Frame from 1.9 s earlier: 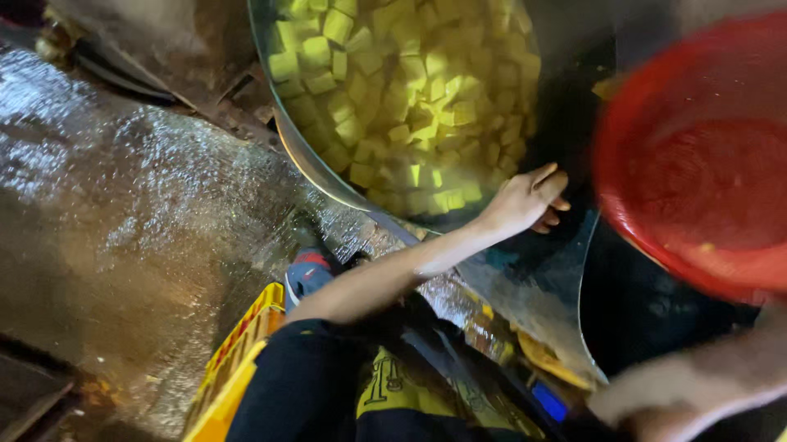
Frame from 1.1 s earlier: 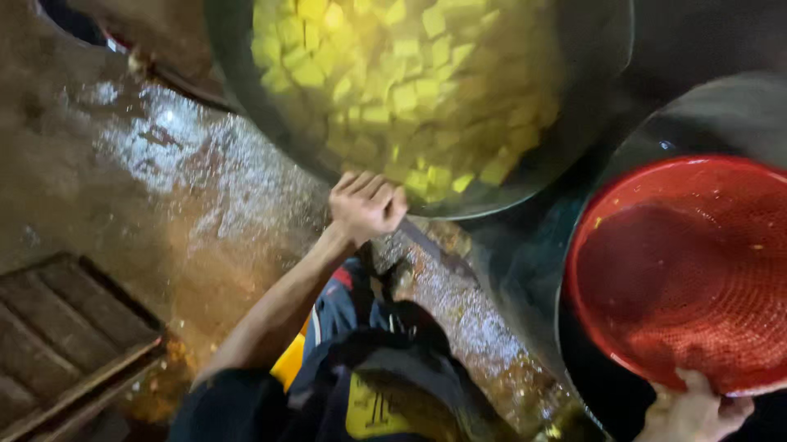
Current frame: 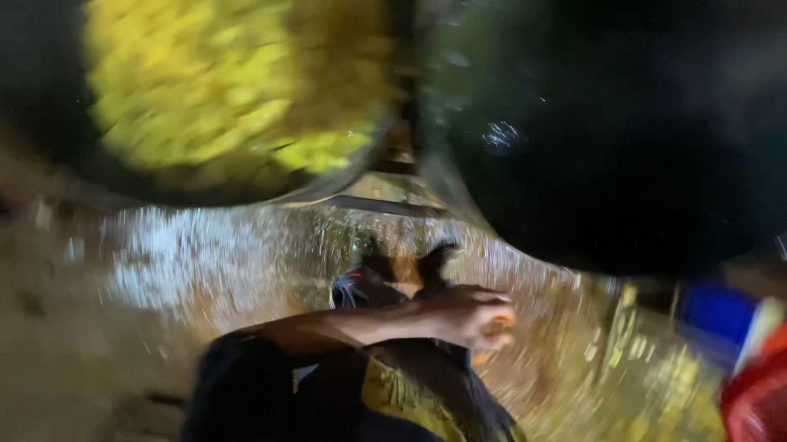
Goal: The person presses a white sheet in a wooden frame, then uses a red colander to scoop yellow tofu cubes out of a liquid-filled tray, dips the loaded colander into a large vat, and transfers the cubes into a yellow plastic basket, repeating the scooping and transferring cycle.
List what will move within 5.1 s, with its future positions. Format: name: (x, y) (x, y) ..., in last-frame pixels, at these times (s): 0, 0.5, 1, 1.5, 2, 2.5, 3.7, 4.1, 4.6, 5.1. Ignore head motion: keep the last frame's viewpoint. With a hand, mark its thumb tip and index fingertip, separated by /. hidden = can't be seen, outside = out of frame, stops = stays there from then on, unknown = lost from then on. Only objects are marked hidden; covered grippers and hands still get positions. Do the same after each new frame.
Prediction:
red plastic colander: (760, 399) outside outside outside outside outside outside outside outside outside
left hand: (510, 342)/(511, 316) outside outside outside outside outside outside outside outside outside
right hand: (718, 402)/(770, 402) outside outside outside outside outside outside outside outside outside

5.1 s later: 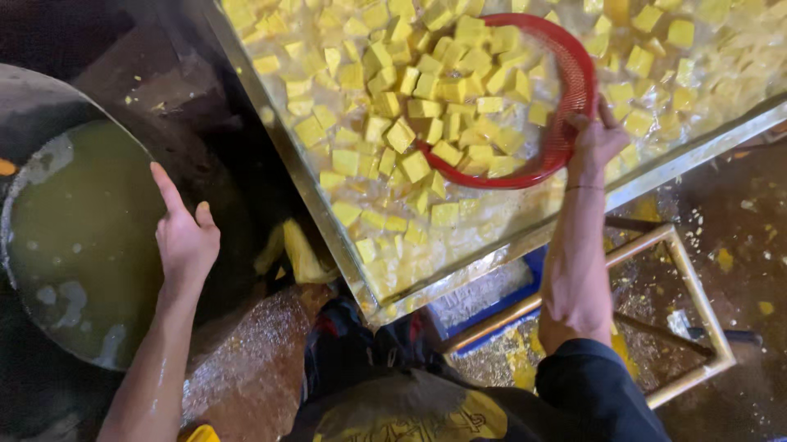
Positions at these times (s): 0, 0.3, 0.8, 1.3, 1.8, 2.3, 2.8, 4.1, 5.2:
red plastic colander: (510, 102) (558, 109) (537, 114) (545, 110) (516, 106) (517, 97) (530, 103) outside outside
left hand: (204, 206)/(143, 164) (208, 208)/(147, 166) (209, 211)/(150, 172) (203, 210)/(146, 169) (215, 199)/(165, 169) (460, 131)/(444, 120) (463, 149)/(452, 134) outside outside
right hand: (573, 114)/(600, 92) (647, 96)/(658, 61) (568, 91)/(574, 61) (563, 102)/(584, 70) (577, 116)/(602, 86) (579, 122)/(608, 91) (613, 130)/(632, 87) unknown

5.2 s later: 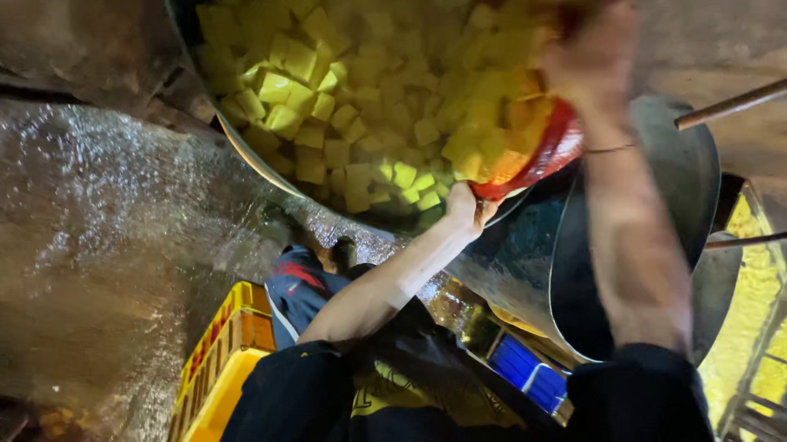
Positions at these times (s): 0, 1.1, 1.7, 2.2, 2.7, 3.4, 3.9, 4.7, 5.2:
red plastic colander: (541, 123) (581, 213) (581, 211) (608, 213) (566, 438) outside (693, 355) (702, 392) (697, 404)
large metal pot of tofu cubes: (369, 92) (378, 80) (386, 102) (380, 99) (361, 97) hidden hidden hidden hidden
left hand: (473, 165)/(492, 166) (433, 160)/(420, 158) (429, 173)/(416, 172) (414, 180)/(396, 180) (448, 343)/(446, 327) (643, 431)/(646, 419) (713, 335)/(716, 327) (725, 365)/(734, 346) (647, 343)/(653, 321)
right hand: (571, 38)/(561, 4) (588, 267)/(616, 254) (590, 273)/(618, 258) (614, 284)/(638, 276) outside outside (686, 378)/(694, 382) (712, 415)/(723, 414) (685, 414)/(711, 403)

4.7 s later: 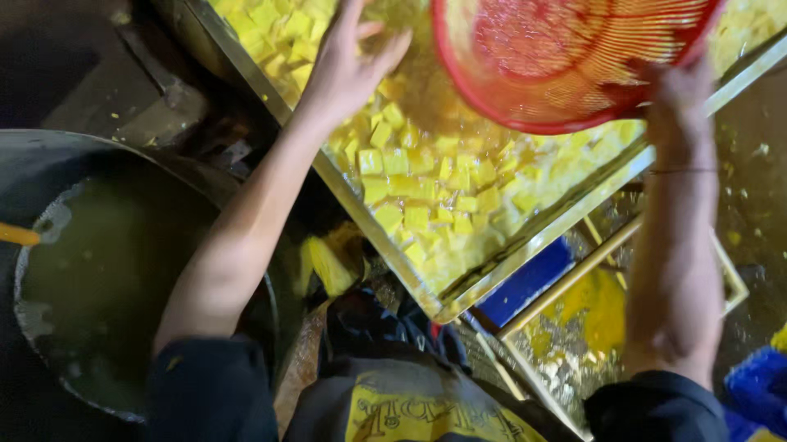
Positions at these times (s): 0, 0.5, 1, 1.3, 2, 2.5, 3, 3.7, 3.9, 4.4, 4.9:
red plastic colander: (568, 47) (641, 31) (565, 81) (546, 101) (537, 93) (529, 86) (514, 86) (570, 92) (552, 98) (563, 95) (520, 93)
left hand: (406, 43)/outside (267, 242)/(209, 221) (270, 247)/(229, 220) (278, 251)/(241, 218) (260, 254)/(231, 228) (257, 253)/(224, 228) (255, 248)/(215, 222) (255, 253)/(220, 228) (256, 254)/(222, 230) (252, 252)/(217, 227) (402, 196)/(391, 173)
right hand: (633, 56)/(658, 16) (651, 69)/outside (520, 110)/(577, 60) (527, 114)/(583, 69) (565, 67)/(567, 43) (550, 79)/(561, 48) (570, 88)/(591, 59) (615, 48)/(607, 26) (583, 70)/(583, 38) (588, 90)/(603, 56) (583, 112)/(605, 82)

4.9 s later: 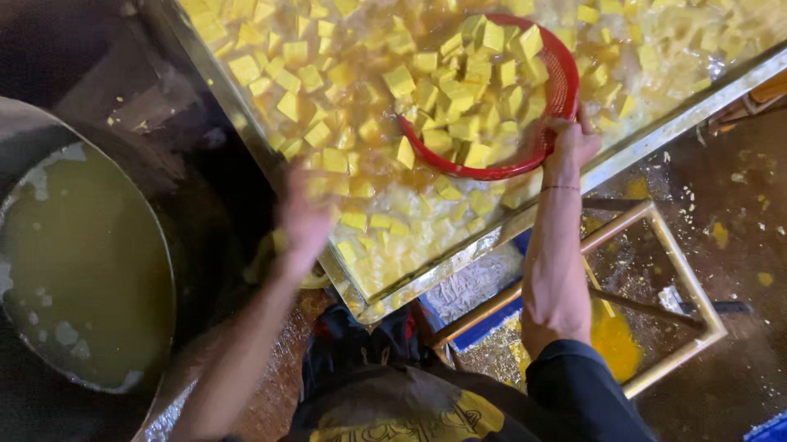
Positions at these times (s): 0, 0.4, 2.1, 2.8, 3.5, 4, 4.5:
red plastic colander: (489, 98) (493, 95) outside outside outside outside outside
left hand: (336, 188)/(319, 162) (441, 124)/(430, 125) outside outside outside outside outside
right hand: (551, 120)/(577, 91) (560, 117)/(573, 88) outside outside outside outside outside

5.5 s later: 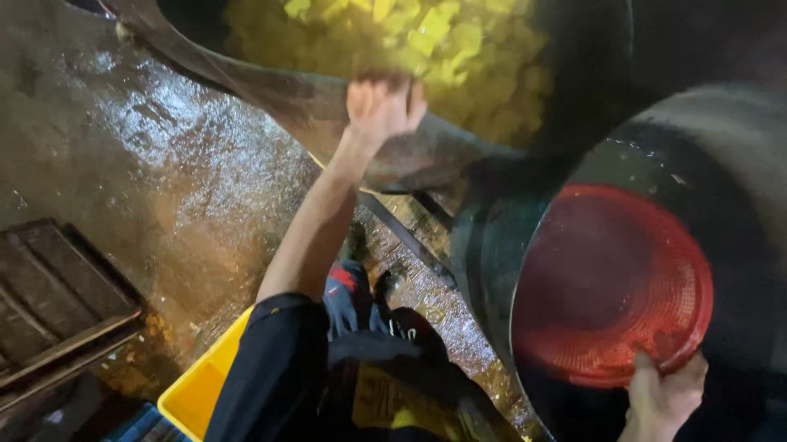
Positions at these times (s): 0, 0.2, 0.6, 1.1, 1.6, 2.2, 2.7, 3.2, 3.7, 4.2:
red plastic colander: (609, 285) (608, 283) (690, 291) outside outside outside outside outside outside outside
large metal pot of tofu cubes: (393, 61) (393, 70) (377, 61) hidden hidden hidden hidden hidden hidden hidden
left hand: (413, 107)/(407, 100) (398, 157)/(386, 160) (400, 141)/(393, 141) outside/(470, 429) outside outside outside outside outside outside
right hand: (638, 357)/(684, 347) (637, 354)/(680, 349) (692, 414)/(727, 416) outside outside outside outside outside outside outside

